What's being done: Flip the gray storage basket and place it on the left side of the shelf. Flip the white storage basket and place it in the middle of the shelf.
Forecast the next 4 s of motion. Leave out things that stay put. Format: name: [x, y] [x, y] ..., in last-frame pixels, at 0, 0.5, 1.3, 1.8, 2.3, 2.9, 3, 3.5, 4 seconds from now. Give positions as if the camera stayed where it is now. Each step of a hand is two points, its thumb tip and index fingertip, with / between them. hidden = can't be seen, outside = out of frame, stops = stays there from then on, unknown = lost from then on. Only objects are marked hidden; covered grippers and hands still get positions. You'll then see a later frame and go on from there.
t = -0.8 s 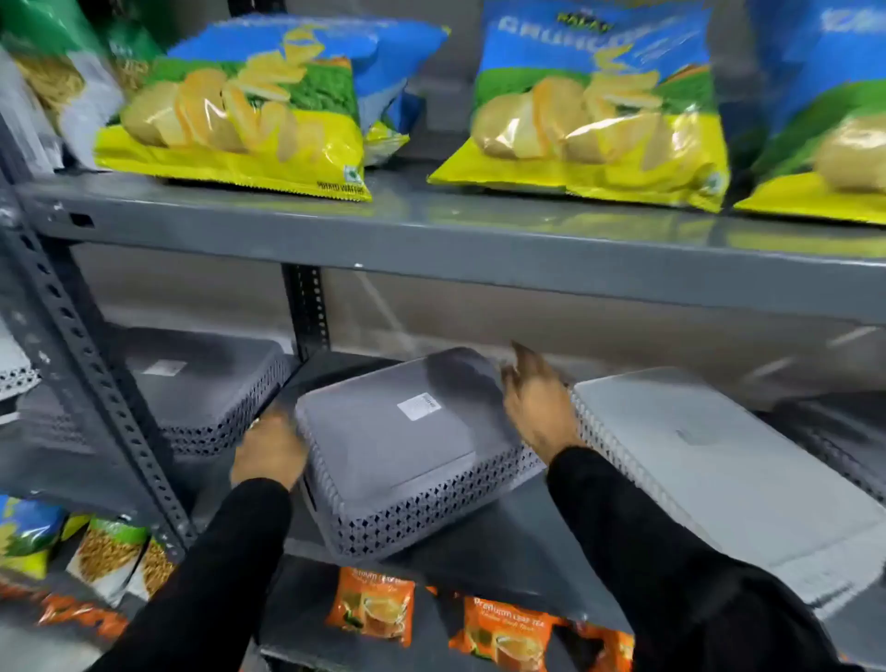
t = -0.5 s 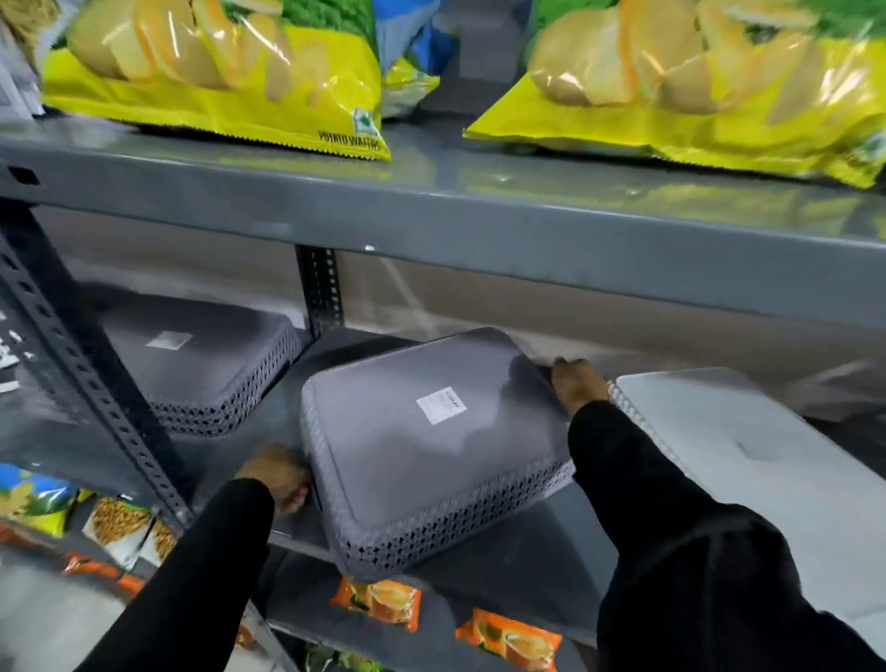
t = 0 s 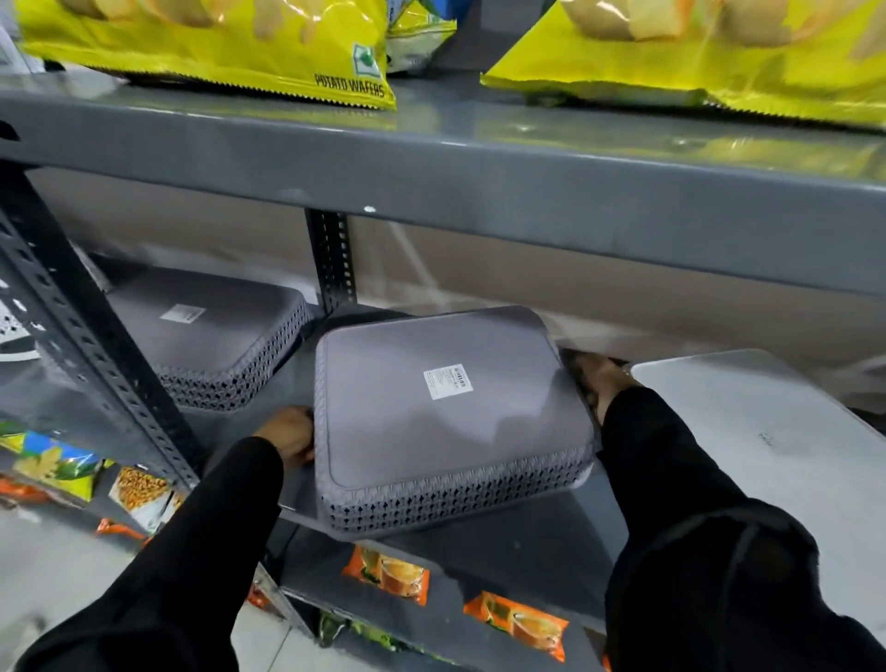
gray perforated storage basket: [451, 416] [447, 364] [412, 436] [436, 398] stops
white perforated storage basket: [782, 457] [782, 457] [782, 457] [773, 492] [748, 499] [737, 484] [732, 501] [726, 515] [837, 548]
left hand: [304, 439]/[324, 444] [292, 330]/[308, 338] [300, 361]/[291, 351] [658, 356]/[638, 349] [653, 352]/[617, 365] [603, 366]/[604, 377] [597, 395]/[599, 399] [568, 397]/[560, 393] [819, 440]/[796, 417]
right hand: [565, 360]/[557, 364] [602, 337]/[597, 351] [568, 409]/[567, 425] outside outside outside outside outside outside

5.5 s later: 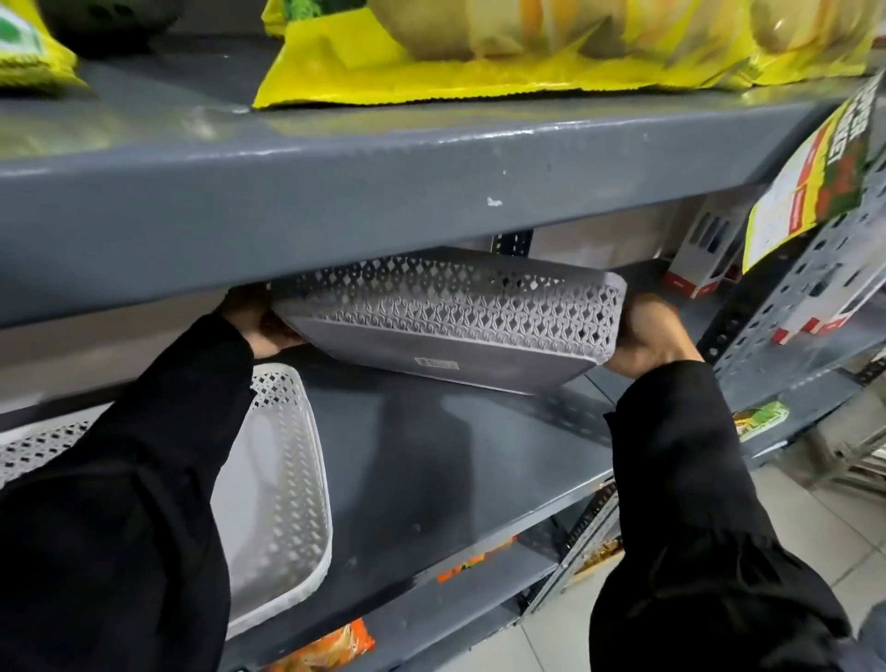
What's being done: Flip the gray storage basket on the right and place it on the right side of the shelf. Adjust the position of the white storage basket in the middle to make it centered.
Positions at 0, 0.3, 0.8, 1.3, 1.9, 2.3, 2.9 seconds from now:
white perforated storage basket: [242, 506] [242, 506] [242, 506] [120, 540] [122, 533] [112, 471] [110, 477]
gray perforated storage basket: [450, 321] [449, 371] [459, 413] [475, 412] [433, 412] [399, 377] [402, 388]
left hand: [291, 285]/[305, 282] [305, 290]/[310, 299] [323, 347]/[322, 367] [143, 424]/[101, 412] outside outside outside
right hand: [606, 303]/[568, 289] [603, 351]/[595, 341] [570, 334]/[569, 342] [325, 414]/[344, 393] [303, 426]/[299, 394] [274, 378]/[281, 366] [275, 385]/[286, 379]

